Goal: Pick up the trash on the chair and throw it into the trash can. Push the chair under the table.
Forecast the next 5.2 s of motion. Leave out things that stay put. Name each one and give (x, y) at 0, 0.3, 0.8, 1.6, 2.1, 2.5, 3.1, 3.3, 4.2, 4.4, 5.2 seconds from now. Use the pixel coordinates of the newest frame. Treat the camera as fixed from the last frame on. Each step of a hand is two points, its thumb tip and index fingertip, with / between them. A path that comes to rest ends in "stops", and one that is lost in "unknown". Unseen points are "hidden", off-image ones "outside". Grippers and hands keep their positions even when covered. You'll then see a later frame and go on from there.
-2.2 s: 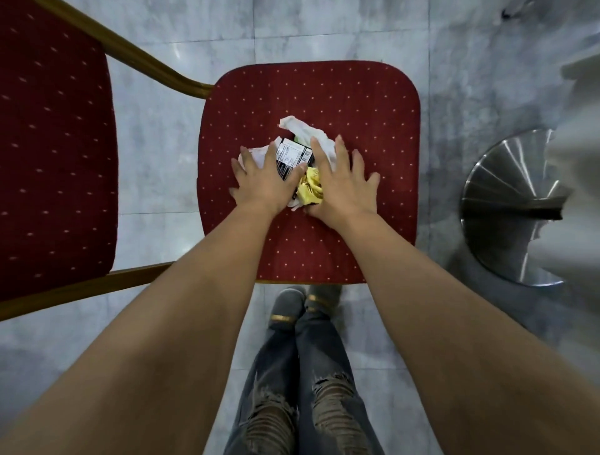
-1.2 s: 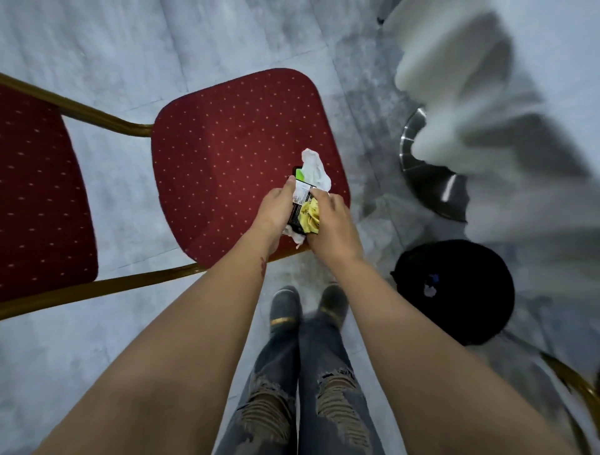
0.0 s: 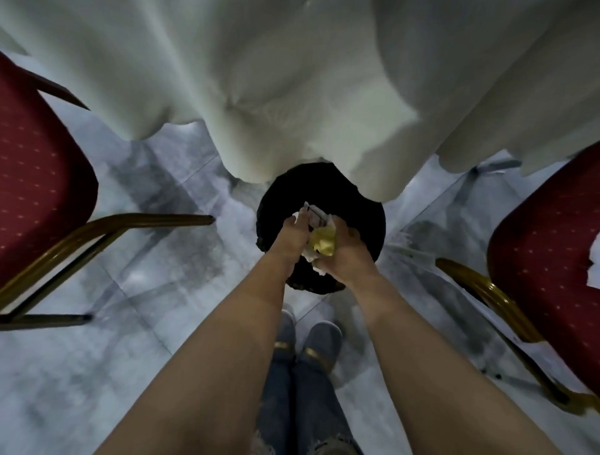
bundle of tissue, black carton and yellow paper: (318, 236) (330, 234) (327, 234) (327, 234) (327, 234) (327, 234) hidden hidden hidden hidden hidden
white tissues with crumpled yellow paper: (594, 261) (594, 261) (594, 261) (584, 231) (570, 241) (542, 242) (341, 248) (328, 241) (310, 224) stops
left hand: (303, 208)/(309, 222) (319, 216)/(312, 220) (545, 281)/(497, 237) outside outside outside (346, 229)/(323, 232) (324, 213)/(314, 228) (260, 289)/(238, 251) outside/(54, 345) unknown
right hand: (312, 260)/(336, 217) (336, 261)/(360, 225) (573, 297)/outside outside outside outside (352, 273)/(367, 241) (334, 260)/(349, 230) (306, 314)/(337, 250) (202, 447)/(254, 314) unknown

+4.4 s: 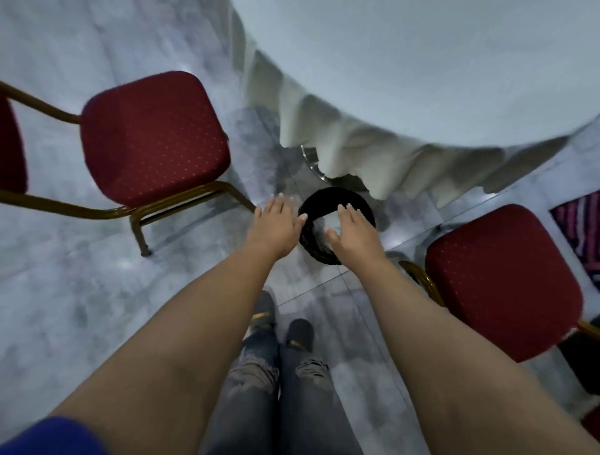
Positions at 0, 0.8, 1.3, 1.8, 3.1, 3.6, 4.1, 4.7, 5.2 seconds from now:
red padded chair with gold frame: (145, 143) (145, 143) (145, 143) (145, 143) (190, 121) (227, 108) (256, 104) (262, 92) (257, 102)
left hand: (297, 212)/(284, 195) outside outside outside outside outside outside outside outside
right hand: (324, 224)/(340, 203) outside/(4, 173) outside outside outside outside outside outside outside

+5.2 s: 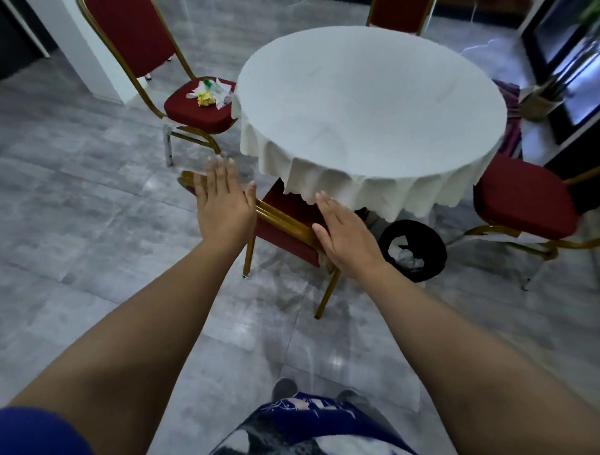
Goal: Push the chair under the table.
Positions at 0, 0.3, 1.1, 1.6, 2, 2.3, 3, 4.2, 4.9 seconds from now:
red padded chair with gold frame: (534, 199) (534, 199) (534, 199) (534, 199) (534, 199) (534, 199) outside (554, 169) (515, 153)
left hand: (255, 181)/(231, 159) (358, 194)/(343, 166) outside outside outside outside outside outside outside
right hand: (319, 223)/(324, 195) (404, 232)/(415, 210) outside outside outside outside outside outside outside

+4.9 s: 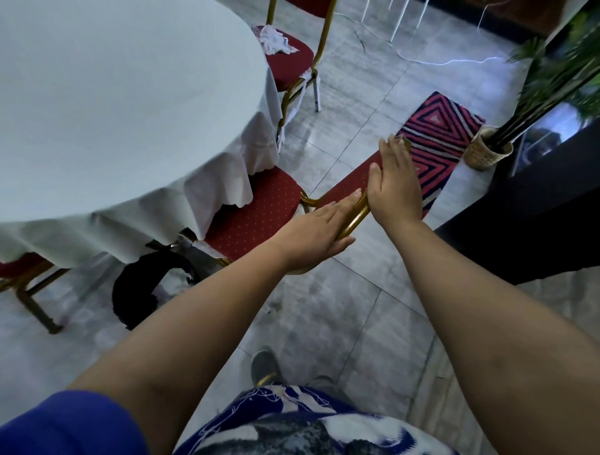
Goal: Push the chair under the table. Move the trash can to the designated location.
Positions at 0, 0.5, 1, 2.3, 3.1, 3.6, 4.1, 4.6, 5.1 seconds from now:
white tissues with crumpled yellow paper: (172, 284) (172, 284) (172, 284) (172, 284) (172, 284) (169, 294) (155, 318) (196, 364) (313, 361)
red padded chair with gold frame: (286, 211) (282, 203) (273, 198) (275, 209) stops
black lined trash can: (153, 286) (153, 286) (153, 286) (153, 286) (150, 291) (157, 290) (139, 316) (181, 367) (317, 365)
left hand: (356, 234)/(358, 187) (357, 207)/(355, 161) (348, 195)/(345, 152) (91, 330)/(74, 321) (122, 307)/(110, 313) (116, 298)/(122, 306) (79, 316)/(91, 327) (104, 338)/(125, 348) (282, 311)/(283, 328)
right hand: (376, 162)/(383, 140) (370, 141)/(375, 122) (360, 129)/(361, 111) (169, 290)/(185, 279) (179, 288)/(192, 275) (186, 275)/(197, 269) (186, 299)/(203, 292) (246, 357)/(256, 355) (388, 372)/(383, 372)

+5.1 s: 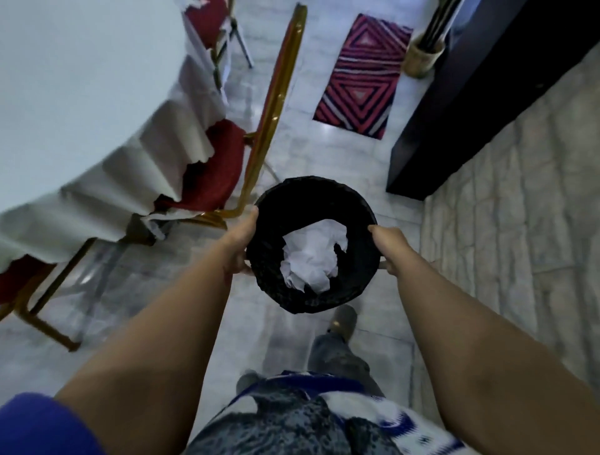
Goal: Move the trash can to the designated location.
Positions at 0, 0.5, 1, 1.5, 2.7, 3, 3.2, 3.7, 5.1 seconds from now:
white tissues with crumpled yellow paper: (312, 253) (394, 175) (379, 91) outside outside outside outside outside outside
black lined trash can: (313, 244) (404, 157) (388, 67) outside outside outside outside outside outside
left hand: (266, 199)/(274, 224) (363, 113)/(367, 144) (353, 19)/(368, 45) outside outside outside outside outside outside
right hand: (373, 229)/(371, 235) (448, 152)/(442, 160) (417, 62)/(417, 78) outside outside outside outside outside outside

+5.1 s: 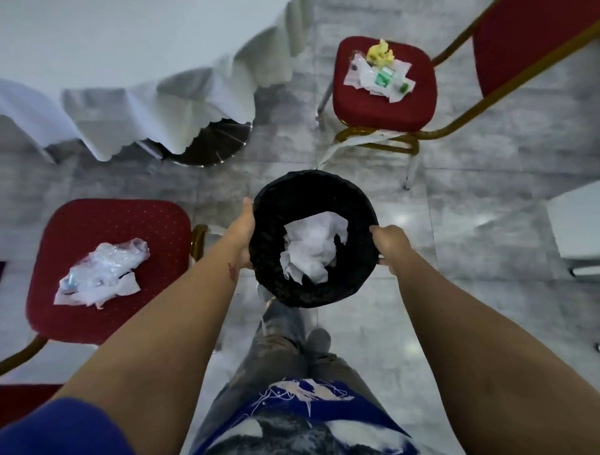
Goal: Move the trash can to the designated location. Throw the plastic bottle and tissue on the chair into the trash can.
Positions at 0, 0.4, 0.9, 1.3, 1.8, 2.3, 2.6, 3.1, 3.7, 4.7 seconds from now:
white tissues with crumpled yellow paper: (312, 246) (287, 204) (284, 197) (281, 199) (277, 195) (277, 195) (277, 195) (277, 195) (277, 195) hidden
black lined trash can: (314, 238) (288, 198) (283, 192) (282, 194) (275, 190) stops
clear plastic bottle with white tissue: (101, 273) (101, 273) (101, 273) (101, 273) (101, 273) (101, 273) (101, 273) (97, 279) (114, 272) (269, 193)
left hand: (255, 200)/(279, 222) (231, 170)/(251, 186) (243, 180)/(253, 190) (244, 187)/(249, 195) (245, 185)/(238, 197) (171, 215)/(145, 223) (118, 269)/(90, 288) (87, 284)/(72, 307) (67, 274)/(109, 269) (242, 177)/(261, 187)
right hand: (370, 229)/(369, 239) (333, 189)/(336, 194) (312, 180)/(315, 184) (307, 185)/(311, 186) (296, 184)/(303, 183) (205, 202)/(202, 181) (148, 247)/(136, 217) (112, 282)/(87, 245) (109, 278)/(115, 264) (266, 193)/(268, 189)

